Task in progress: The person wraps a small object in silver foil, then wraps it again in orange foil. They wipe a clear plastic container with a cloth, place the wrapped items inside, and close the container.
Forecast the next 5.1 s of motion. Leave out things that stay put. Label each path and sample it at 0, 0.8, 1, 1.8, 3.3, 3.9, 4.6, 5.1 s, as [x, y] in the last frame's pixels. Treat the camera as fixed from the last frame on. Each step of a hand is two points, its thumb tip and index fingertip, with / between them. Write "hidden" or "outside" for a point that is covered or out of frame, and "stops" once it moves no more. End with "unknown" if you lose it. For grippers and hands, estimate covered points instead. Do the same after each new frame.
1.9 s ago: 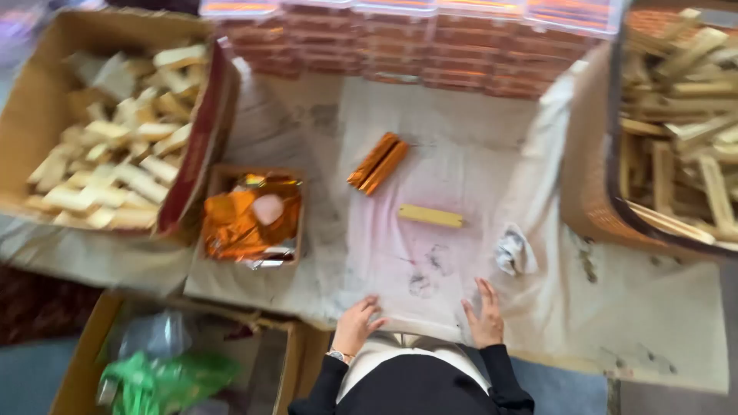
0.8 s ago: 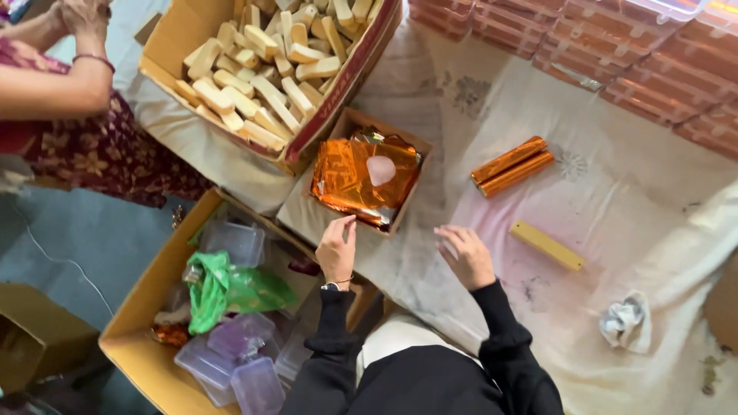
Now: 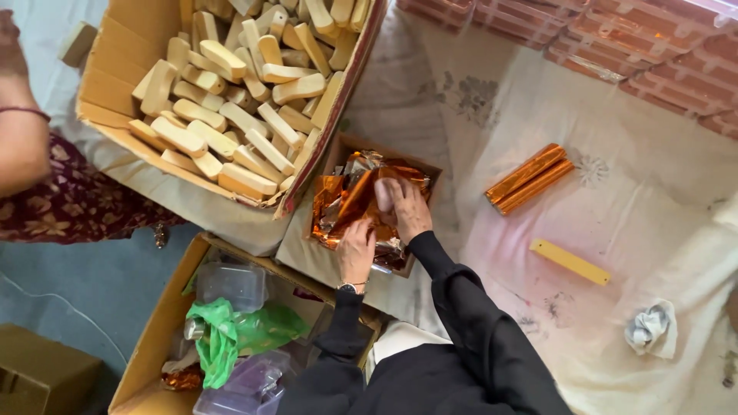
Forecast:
orange and silver foil sheet: [360, 202] [345, 203] [334, 196] [422, 252] [584, 264] [593, 265] [581, 266] [585, 256]
left hand: [373, 230]/[371, 222] [335, 212]/[331, 212] [318, 223]/[315, 221] [422, 247]/[428, 241] [549, 305]/[556, 287] [556, 305]/[566, 276] [532, 273]/[561, 272] [538, 285]/[560, 276]
right hand: [389, 212]/[388, 178] [386, 207]/[411, 180] [384, 210]/[408, 183] [471, 259]/[474, 245] [577, 274]/[568, 275] [574, 265]/[565, 260] [581, 268]/[571, 265] [589, 266]/[582, 264]

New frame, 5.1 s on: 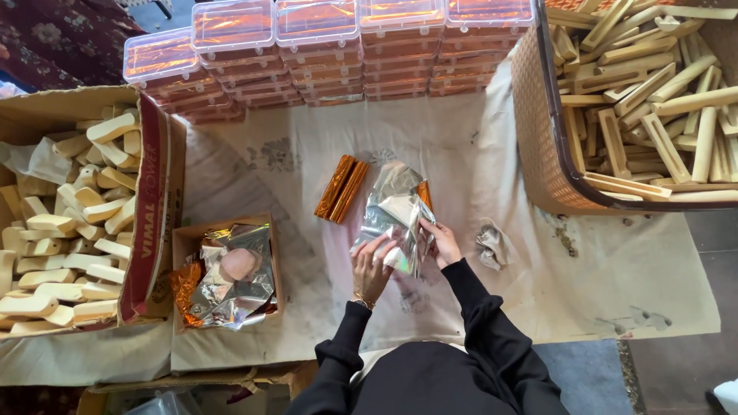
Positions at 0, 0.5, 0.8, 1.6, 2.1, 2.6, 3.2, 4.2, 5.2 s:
pale wooden block: hidden hidden hidden [410, 229] [400, 238] [395, 241] [407, 238] stops
orange and silver foil sheet: [395, 216] [386, 213] [381, 223] [397, 218] [393, 216] [401, 217] [396, 213] stops
left hand: [390, 257]/[389, 240] [387, 256]/[388, 246] [388, 263]/[392, 251] [414, 278]/[414, 256] [386, 272]/[388, 259] [412, 282]/[411, 264] [390, 244]/[393, 223] [385, 247]/[394, 215] [371, 247]/[368, 231]
right hand: [424, 221]/[420, 223] [421, 234]/[422, 214] [427, 242]/[423, 229] [430, 244]/[437, 224] [422, 248]/[417, 229] [413, 249]/[408, 230] [422, 261]/[439, 244] [416, 244]/[423, 219] [422, 251]/[421, 229]

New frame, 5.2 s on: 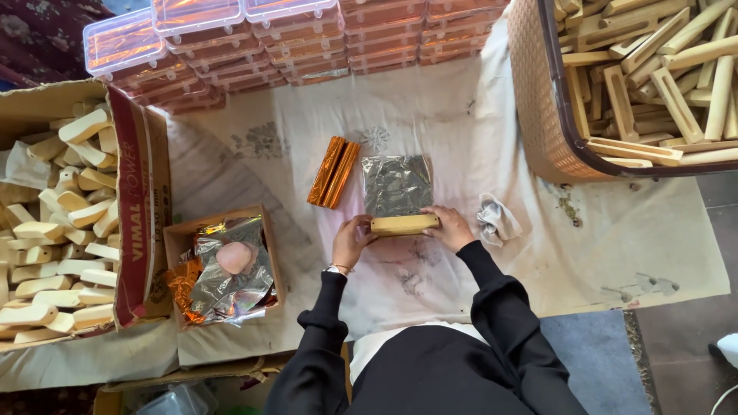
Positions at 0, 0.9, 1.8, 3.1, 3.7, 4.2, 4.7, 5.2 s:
left hand: [373, 233]/[369, 216] [399, 233]/[395, 212] [392, 223]/[391, 215] [388, 223]/[394, 208] [394, 222]/[394, 207] [385, 222]/[383, 202] [372, 229]/[369, 212] [377, 232]/[369, 217]
right hand: [426, 233]/[423, 211] [420, 222]/[424, 207] [421, 222]/[421, 210] [412, 219]/[414, 203] [420, 217]/[410, 202] [417, 220]/[407, 202] [421, 222]/[414, 203] [424, 219]/[421, 199]

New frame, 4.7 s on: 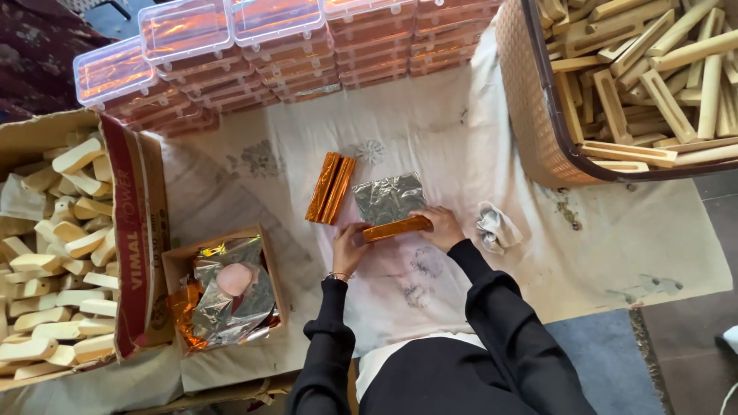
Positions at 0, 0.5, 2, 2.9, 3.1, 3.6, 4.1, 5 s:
orange and silver foil sheet: [390, 204] [390, 210] [395, 204] [397, 217] [397, 217] [399, 224] stops
left hand: [371, 243]/[367, 226] [376, 245]/[367, 230] [368, 204]/[362, 188] [377, 222]/[375, 218] [371, 221]/[373, 218] [376, 230]/[379, 225] stops
right hand: [419, 233]/[411, 214] [422, 230]/[419, 210] [413, 215]/[424, 200] [414, 217]/[426, 176] [416, 217]/[419, 175] [420, 228]/[415, 214] [422, 224]/[413, 212] [418, 218]/[415, 214]

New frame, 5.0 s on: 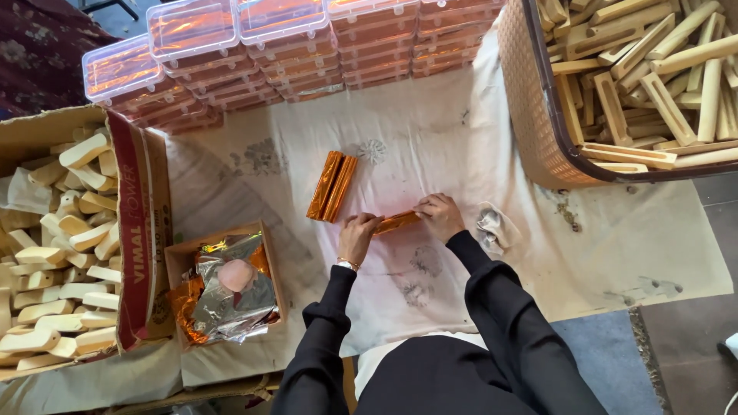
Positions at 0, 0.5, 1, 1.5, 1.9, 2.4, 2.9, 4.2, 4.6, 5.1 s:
pale wooden block: [397, 221] [397, 219] [403, 213] [400, 215] [396, 214] [399, 210] [364, 196] [354, 189] [357, 195] [357, 195]
orange and silver foil sheet: [397, 221] [397, 219] [403, 213] [400, 215] [396, 214] [399, 210] [364, 196] [354, 189] [357, 195] [357, 195]
left hand: [378, 227]/[381, 219] [375, 231]/[377, 220] [372, 232]/[379, 222] [375, 230]/[378, 221] [374, 224]/[376, 217] [381, 235]/[377, 216] [360, 222]/[348, 207] [359, 217]/[330, 203] [448, 322]/[456, 309] [379, 281]/[381, 274]
right hand: [419, 214]/[416, 210] [416, 221]/[415, 209] [434, 213]/[442, 207] [426, 219]/[421, 206] [421, 204]/[418, 196] [425, 203]/[422, 189] [440, 214]/[442, 195] [441, 215]/[444, 196] [440, 216]/[443, 198] [487, 234]/[495, 217]

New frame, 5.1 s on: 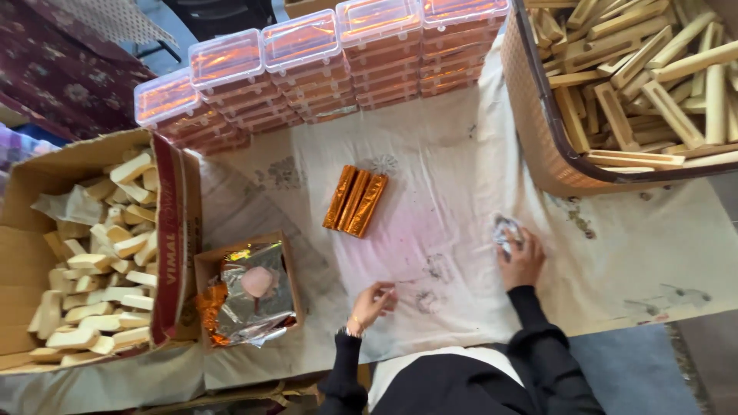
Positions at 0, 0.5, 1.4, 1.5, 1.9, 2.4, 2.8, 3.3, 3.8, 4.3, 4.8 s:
crumpled white cloth: [507, 234] [404, 273] [394, 296] [394, 296] [404, 293] [405, 264] [398, 282] [412, 279] [415, 276] [482, 245] [441, 268]
clear plastic container: hidden hidden outside outside outside outside outside outside outside [404, 256] [404, 256]
left hand: [393, 292]/[395, 286] [381, 299]/[385, 290] [386, 301]/[386, 303] [386, 299]/[384, 299] [389, 296]/[383, 289] [241, 383]/[237, 380] outside outside outside [390, 298]/[384, 268] [386, 266]/[370, 252]
right hand: [498, 245]/[505, 228] [411, 284]/[411, 272] [407, 282]/[403, 285] [407, 282]/[402, 284] [415, 289]/[409, 281] [418, 266]/[409, 256] [407, 285]/[397, 276] [416, 283]/[410, 273] [422, 282]/[415, 273] [493, 240]/[497, 233] [451, 263]/[452, 257]

